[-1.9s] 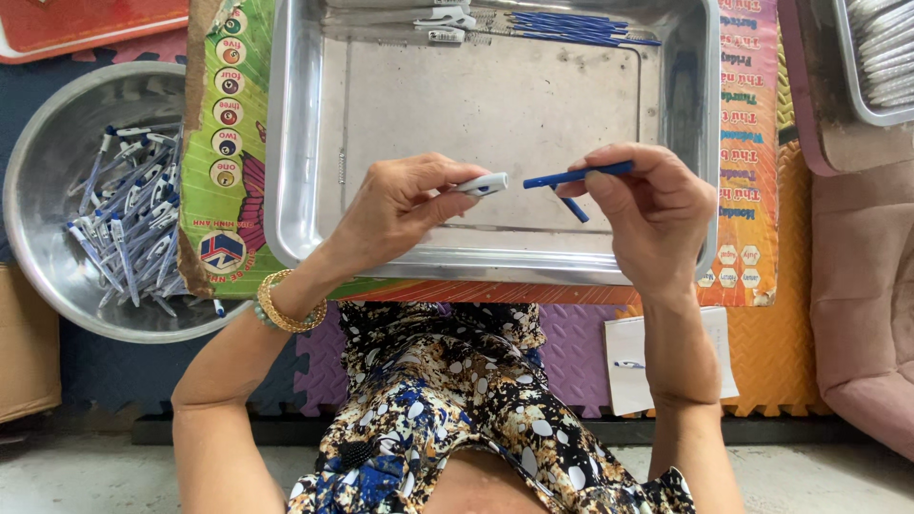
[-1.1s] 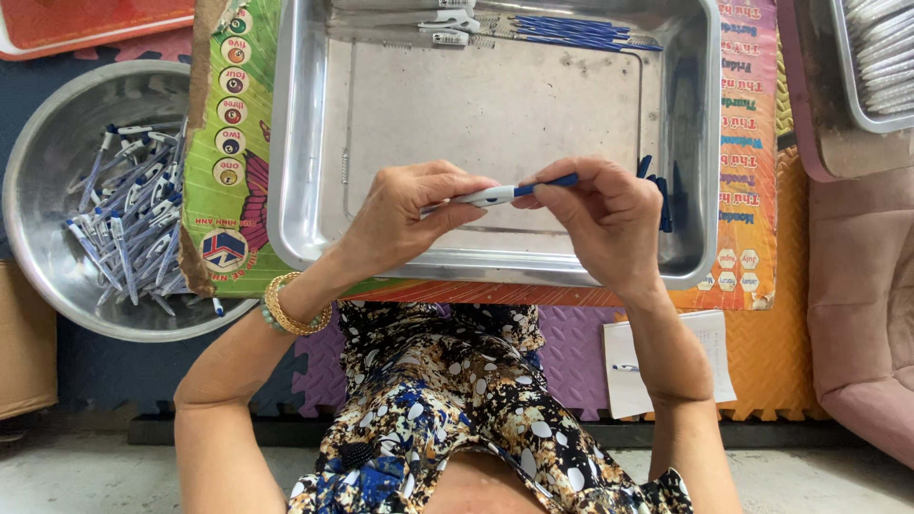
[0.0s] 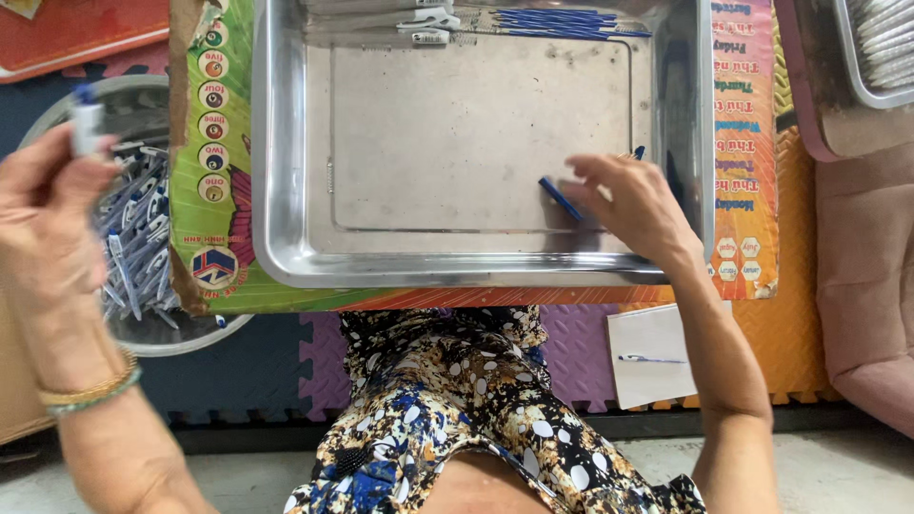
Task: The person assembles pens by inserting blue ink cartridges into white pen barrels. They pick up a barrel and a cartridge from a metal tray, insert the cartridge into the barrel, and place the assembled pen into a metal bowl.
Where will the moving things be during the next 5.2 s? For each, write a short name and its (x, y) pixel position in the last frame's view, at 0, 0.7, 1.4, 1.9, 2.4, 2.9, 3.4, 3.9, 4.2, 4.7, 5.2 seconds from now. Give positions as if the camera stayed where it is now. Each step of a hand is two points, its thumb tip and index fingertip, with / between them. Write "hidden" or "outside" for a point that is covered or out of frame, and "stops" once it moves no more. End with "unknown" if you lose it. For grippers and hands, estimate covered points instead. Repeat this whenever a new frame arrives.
blue ink cartridge: hidden hidden (597, 154) (561, 205) (574, 212) (586, 219) (607, 227) (600, 241) (596, 242) (623, 252) (577, 227)
blue ink cartridge: hidden hidden (561, 156) (542, 176) stops
bunch of white pen barrels: (393, 21) (393, 21) (393, 21) (393, 21) (393, 21) (393, 21) (391, 28) (371, 167) (376, 189) (370, 185) (370, 185)
white pen barrel: hidden hidden hidden hidden hidden hidden hidden hidden hidden (461, 228) (486, 242)
small metal spring: hidden hidden (474, 136) (507, 196) (518, 220) (521, 214) (535, 218) (529, 235) (522, 234) (529, 237) hidden
left hand: (108, 156)/(80, 125) (431, 62)/(454, 62) (464, 139)/(475, 137) (495, 196)/(511, 191) (514, 218)/(528, 211) (515, 216)/(522, 203) (436, 72)/outside (394, 178)/(394, 163) (397, 194)/(401, 176) (480, 228)/(503, 213) (509, 243)/(529, 224)
right hand: (564, 187)/(566, 163) (571, 54)/(576, 26) (602, 160)/(601, 154) (561, 206)/(548, 202) (533, 213)/(527, 216) (536, 218)/(525, 206) (567, 221)/(560, 213) (555, 238)/(551, 231) (545, 240)/(541, 232) (564, 237)/(559, 233) (543, 244)/(554, 189)

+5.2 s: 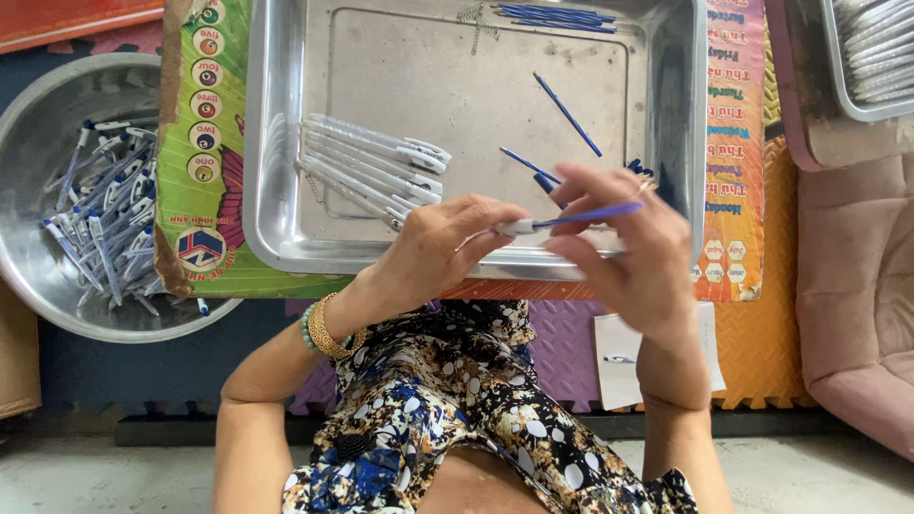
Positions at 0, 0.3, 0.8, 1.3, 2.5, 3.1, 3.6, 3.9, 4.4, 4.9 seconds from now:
short blue pen plunger: (547, 186) (552, 190) (554, 208) (534, 213) (566, 184) (569, 189) (576, 200) (585, 200) (593, 194) (582, 188)
white pen barrel: (486, 231) (484, 226) (482, 212) (493, 211) (495, 214) (498, 213) (509, 216) (513, 218) stops
left hand: (508, 234)/(528, 215) (502, 232)/(515, 210) (498, 214)/(511, 187) (504, 218)/(519, 194) (509, 218)/(529, 191) (513, 219)/(533, 191) (519, 221)/(540, 196) (524, 221)/(546, 198) stops
right hand: (544, 233)/(557, 178) (565, 211)/(567, 191) (572, 215)/(566, 198) (529, 247)/(526, 221) (556, 184)/(558, 169) (562, 188)/(564, 174) (564, 196)/(553, 189) (564, 196)/(563, 194) (580, 181)/(580, 183) (571, 189)/(595, 160)

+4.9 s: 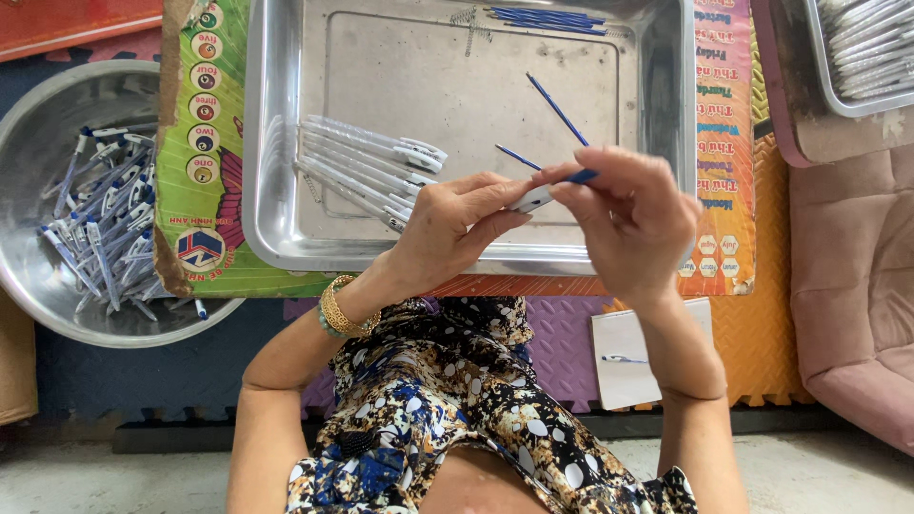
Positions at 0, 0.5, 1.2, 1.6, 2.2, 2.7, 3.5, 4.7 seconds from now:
short blue pen plunger: (576, 178) (584, 184) (598, 193) (586, 191) (578, 200) (566, 185) (542, 176) (606, 161)
left hand: (522, 215)/(542, 185) (526, 219)/(544, 192) (526, 221)/(547, 190) (523, 222)/(542, 192) (519, 227)/(534, 197) (511, 221)/(524, 184) (503, 207)/(522, 177) (515, 214)/(542, 169)
right hand: (564, 181)/(587, 151) (553, 189)/(560, 184) (605, 177)/(611, 188) (583, 175)/(605, 180) (545, 197)/(565, 193) (534, 190)/(556, 182) (525, 179)/(524, 175) (598, 144)/(631, 142)

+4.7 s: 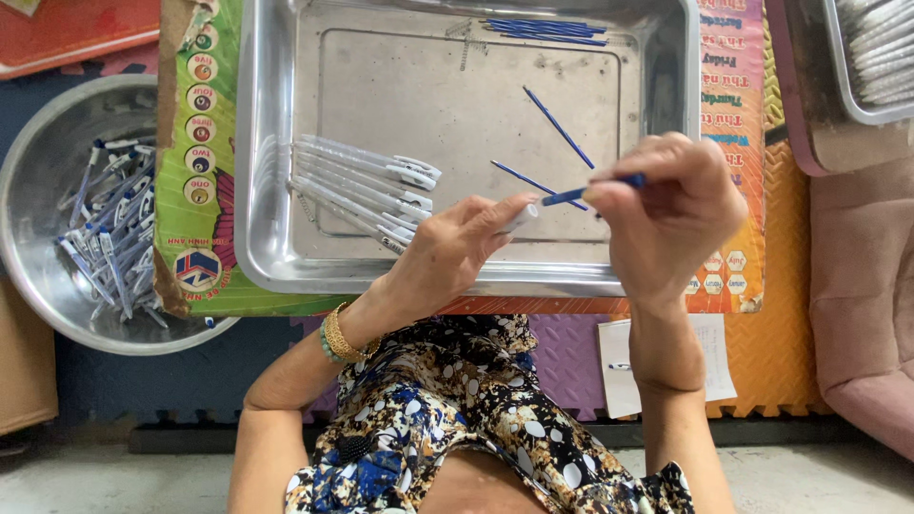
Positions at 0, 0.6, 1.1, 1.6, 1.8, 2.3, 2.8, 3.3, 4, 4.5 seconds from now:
short blue pen plunger: (591, 190) (572, 192) (569, 203) (566, 198) (478, 200) (258, 205) (42, 210) hidden hidden hidden
blue ink cartridge: (558, 127) (558, 127) (558, 127) (558, 127) (558, 127) (558, 127) (558, 127) (559, 123) (552, 170) (540, 180)
white pen barrel: (508, 223) (499, 223) (504, 222) (506, 220) (500, 217) (495, 218) (97, 241) hidden hidden hidden
left hand: (505, 236)/(531, 193) (503, 230)/(529, 195) (507, 230)/(531, 200) (511, 231)/(533, 200) (506, 230)/(524, 193) (501, 230)/(517, 194) (143, 250)/(100, 237) (372, 122)/(395, 98) (444, 103)/(465, 101) (458, 152)/(482, 157)
right hand: (582, 174)/(618, 170) (585, 179)/(589, 167) (566, 193)/(570, 182) (556, 199)/(572, 182) (529, 238)/(525, 190) (532, 223)/(520, 190) (596, 140)/(596, 129) (605, 141)/(578, 123) (582, 191)/(579, 180) (570, 198)/(563, 188)

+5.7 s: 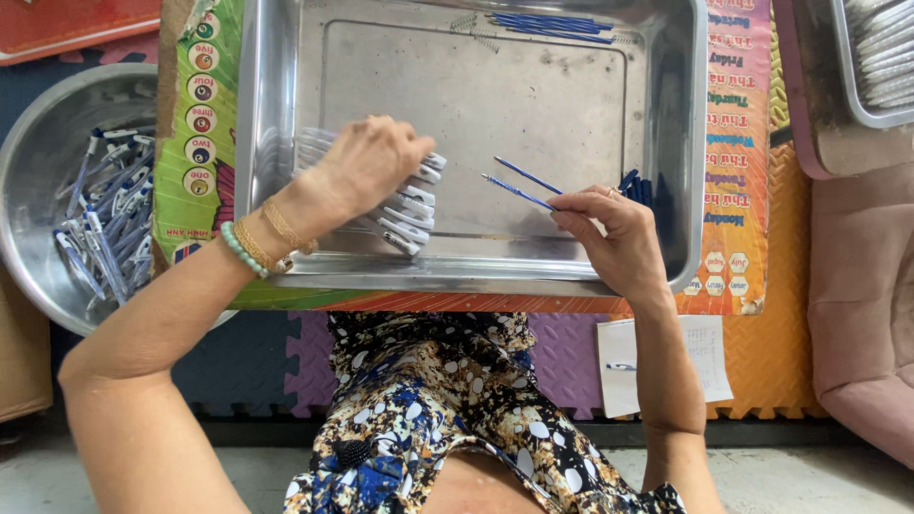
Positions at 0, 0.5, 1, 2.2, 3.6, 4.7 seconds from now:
white pen barrel: hidden (385, 143) (408, 152) (495, 157) (515, 158) (515, 179)
short blue pen plunger: hidden hidden hidden (606, 203) (580, 194) (606, 169)
left hand: (395, 166)/(409, 160) (415, 163)/(417, 165) (449, 175)/(449, 175) (498, 171)/(509, 140) (536, 183)/(548, 162) (521, 194)/(550, 158)
right hand: (560, 213)/(551, 200) (563, 222)/(554, 207) (572, 216)/(562, 207) (619, 204)/(610, 197) (583, 206)/(585, 187) (631, 169)/(622, 164)

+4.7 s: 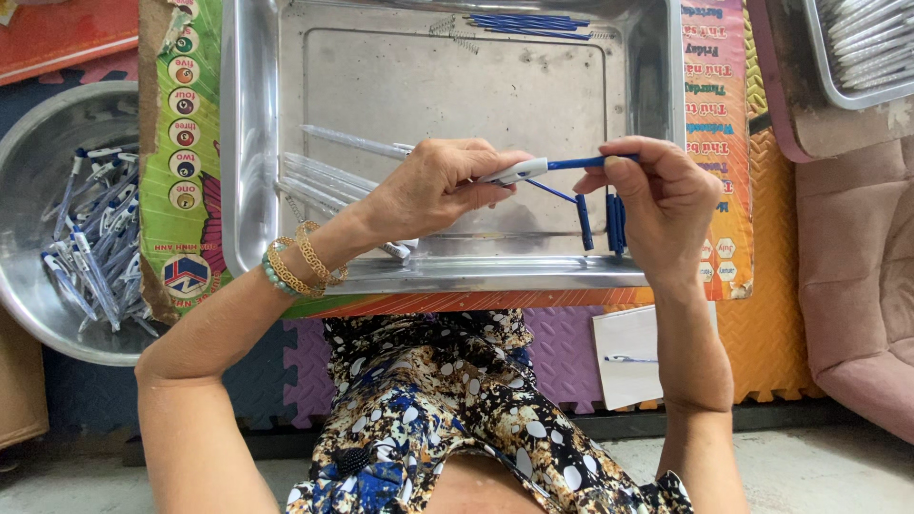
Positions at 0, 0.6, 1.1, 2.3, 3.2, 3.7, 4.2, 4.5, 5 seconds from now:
blue ink cartridge: (551, 191) (551, 191) hidden (544, 149) (540, 227) (539, 227) (522, 224) (555, 212) (557, 200)
white pen barrel: (500, 176) (504, 183) (520, 178) hidden hidden hidden hidden hidden hidden
white pen barrel: (371, 144) (371, 144) (371, 144) (371, 144) (371, 144) (371, 144) (371, 144) (377, 136) (425, 163)
small metal spring: hidden hidden hidden hidden (412, 209) (452, 219) (471, 226) (494, 208) (499, 188)
left hand: (507, 190)/(533, 154) (511, 195)/(538, 165) (526, 198)/(550, 160) (338, 213)/(344, 214) (406, 210)/(417, 204) (445, 218)/(457, 214) (467, 235)/(476, 219) (407, 172)/(419, 161) (462, 182)/(468, 176)
right hand: (612, 161)/(604, 156) (589, 165)/(584, 166) (557, 191)/(568, 147) (558, 175)/(538, 130) (531, 222)/(534, 217) (535, 220)/(541, 217) (518, 221)/(508, 217) (561, 205)/(553, 201) (553, 193)/(548, 190)

